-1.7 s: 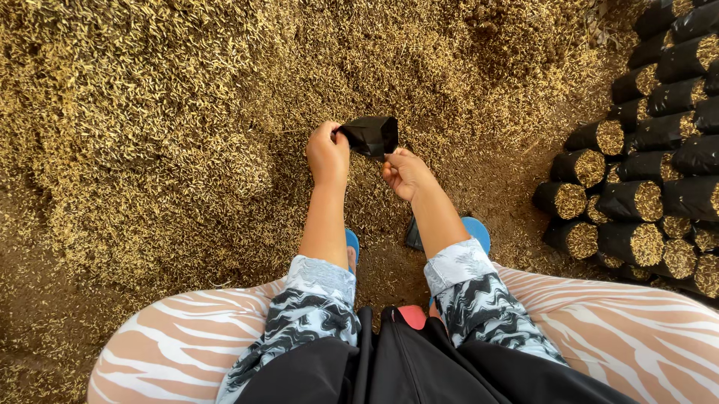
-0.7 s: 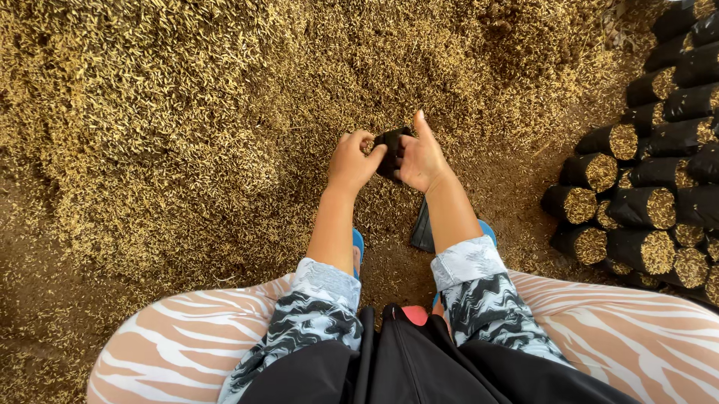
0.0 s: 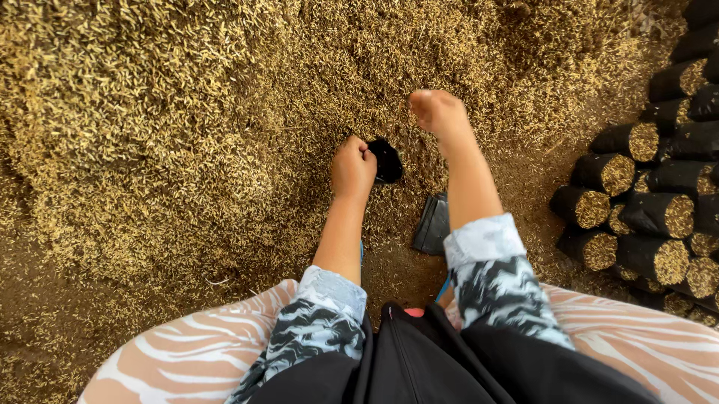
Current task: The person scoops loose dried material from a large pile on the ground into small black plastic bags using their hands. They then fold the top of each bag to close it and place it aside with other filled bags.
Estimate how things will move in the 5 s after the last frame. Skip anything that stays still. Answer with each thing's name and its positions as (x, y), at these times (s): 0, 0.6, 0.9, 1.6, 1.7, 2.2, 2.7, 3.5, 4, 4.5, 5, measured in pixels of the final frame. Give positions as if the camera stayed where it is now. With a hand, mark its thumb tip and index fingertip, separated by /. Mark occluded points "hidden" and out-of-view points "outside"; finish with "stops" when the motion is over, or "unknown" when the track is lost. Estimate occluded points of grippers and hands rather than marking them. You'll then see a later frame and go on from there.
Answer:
small black plastic bag: (384, 160) (383, 161) (382, 157) (381, 165) (382, 163) (382, 167) (378, 173) (378, 170) (380, 171) (377, 168) (376, 175)
left hand: (366, 151)/(364, 151) (369, 150)/(365, 149) (367, 148)/(364, 151) (367, 145)/(362, 154) (366, 145)/(362, 153) (367, 148)/(361, 156) (379, 183)/(355, 183) (367, 174)/(366, 187) (366, 176)/(360, 192) (365, 182)/(357, 178) (371, 186)/(355, 187)
right hand: (422, 95)/(412, 99) (413, 98)/(416, 74) (406, 96)/(408, 85) (390, 170)/(392, 134) (389, 152)/(389, 138) (437, 100)/(461, 82) (407, 130)/(414, 117) (389, 154)/(386, 145) (387, 158)/(397, 148) (377, 112)/(391, 88) (386, 113)/(385, 90)

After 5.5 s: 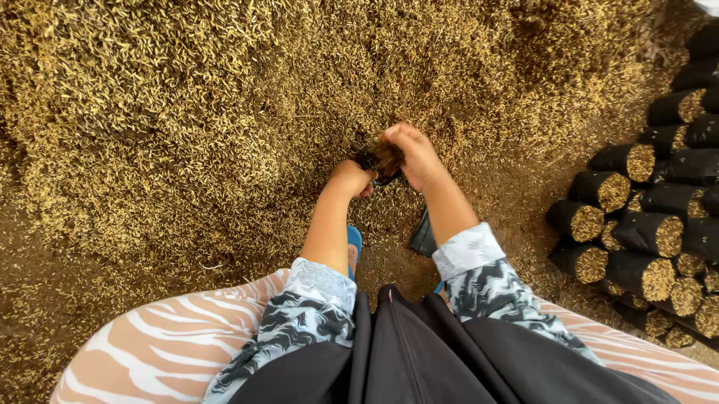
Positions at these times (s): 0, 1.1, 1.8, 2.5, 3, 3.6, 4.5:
small black plastic bag: (381, 162) (384, 114) (382, 109) (391, 147) (396, 145) (399, 144) (405, 147)
left hand: (373, 177)/(370, 188) (360, 117)/(364, 122) (359, 115)/(360, 123) (376, 156)/(370, 159) (383, 136)/(383, 134) (383, 141)/(381, 139) (392, 165)/(383, 160)
right hand: (390, 131)/(386, 135) (367, 160)/(358, 151) (392, 169)/(375, 156) (409, 134)/(412, 129) (405, 177)/(391, 147) (406, 173)/(392, 152) (419, 152)/(425, 132)

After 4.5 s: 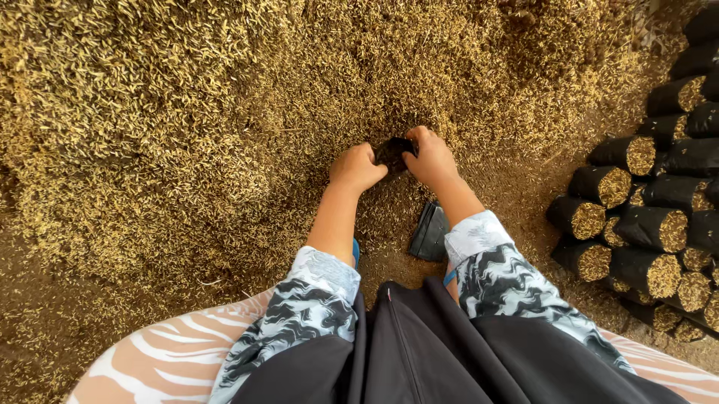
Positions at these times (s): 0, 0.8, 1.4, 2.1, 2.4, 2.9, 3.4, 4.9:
small black plastic bag: (393, 154) (384, 158) stops
left hand: (381, 172)/(372, 167) (365, 145)/(367, 150) (377, 140)/(371, 139) (378, 165)/(362, 173) (371, 166)/(362, 170) (362, 166)/(359, 172) (371, 162)/(359, 168) (362, 156)/(358, 167)
right hand: (408, 158)/(413, 137) (403, 186)/(385, 165) (396, 115)/(404, 87) (410, 110)/(408, 114) (407, 123)/(398, 121) (416, 127)/(428, 107) (414, 121)/(417, 122) (428, 150)/(451, 132)

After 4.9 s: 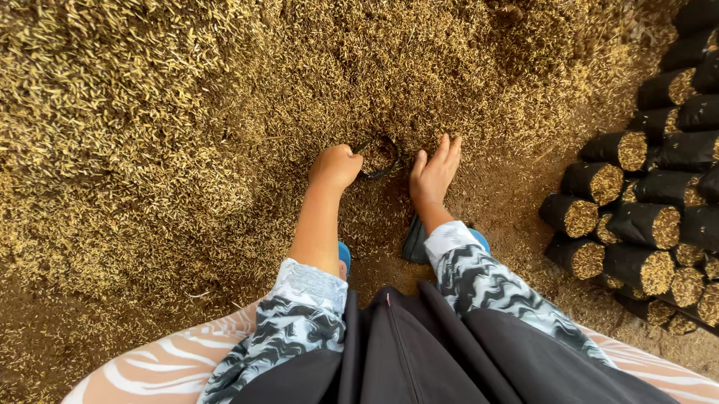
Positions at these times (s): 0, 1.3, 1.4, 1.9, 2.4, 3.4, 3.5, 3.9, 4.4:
small black plastic bag: (377, 156) (378, 155) (377, 157) (371, 163) (372, 169) (372, 168) (378, 166) (377, 158) (378, 155)
left hand: (355, 159)/(352, 170) (361, 158)/(349, 158) (359, 157)/(350, 149) (360, 149)/(356, 149) (359, 152)/(356, 153) (365, 163)/(348, 160) (371, 154)/(356, 141) (369, 143)/(364, 141) (370, 150)/(360, 142)
right hand: (423, 151)/(447, 132) (412, 120)/(406, 115) (409, 115)/(403, 114) (383, 167)/(376, 152) (373, 185)/(369, 167) (382, 163)/(402, 158) (384, 156)/(399, 154) (380, 142)/(385, 133) (378, 146)/(394, 127)

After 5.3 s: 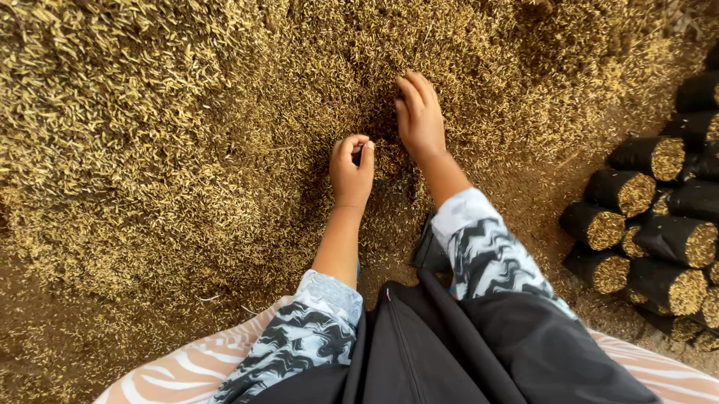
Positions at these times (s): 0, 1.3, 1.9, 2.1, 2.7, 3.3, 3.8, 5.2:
left hand: (371, 144)/(367, 142) (371, 154)/(366, 161) (372, 152)/(372, 149) (377, 148)/(372, 143) (379, 160)/(367, 151) (385, 141)/(379, 138) (373, 149)/(369, 146) (378, 142)/(372, 138)
right hand: (398, 99)/(400, 76) (393, 163)/(390, 138) (400, 153)/(402, 137) (392, 141)/(394, 135) (391, 183)/(391, 156) (416, 158)/(414, 127) (415, 149)/(410, 136) (399, 150)/(407, 133)

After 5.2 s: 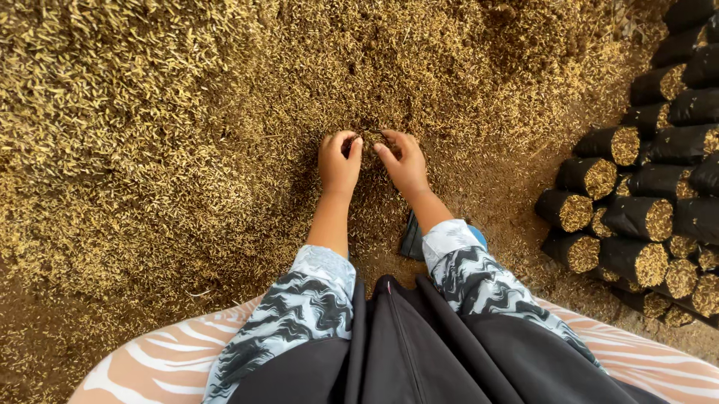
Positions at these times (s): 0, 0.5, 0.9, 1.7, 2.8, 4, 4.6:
small black plastic bag: (370, 148) (353, 157) (473, 119) (616, 94) hidden (641, 110) (641, 110)
small black plastic bag: (411, 238) (411, 238) (411, 238) (411, 238) (411, 238) (411, 238) (418, 211)
left hand: (359, 141)/(353, 138) (329, 137)/(348, 147) (386, 119)/(402, 125) (438, 122)/(452, 132) (425, 116)/(443, 125) (396, 145)/(411, 153) (408, 195)/(404, 184)
right hand: (378, 146)/(385, 132) (362, 169)/(353, 129) (454, 142)/(458, 101) (606, 116)/(617, 81) (600, 31)/(608, 24) (440, 218)/(452, 195) (414, 187)/(414, 175)

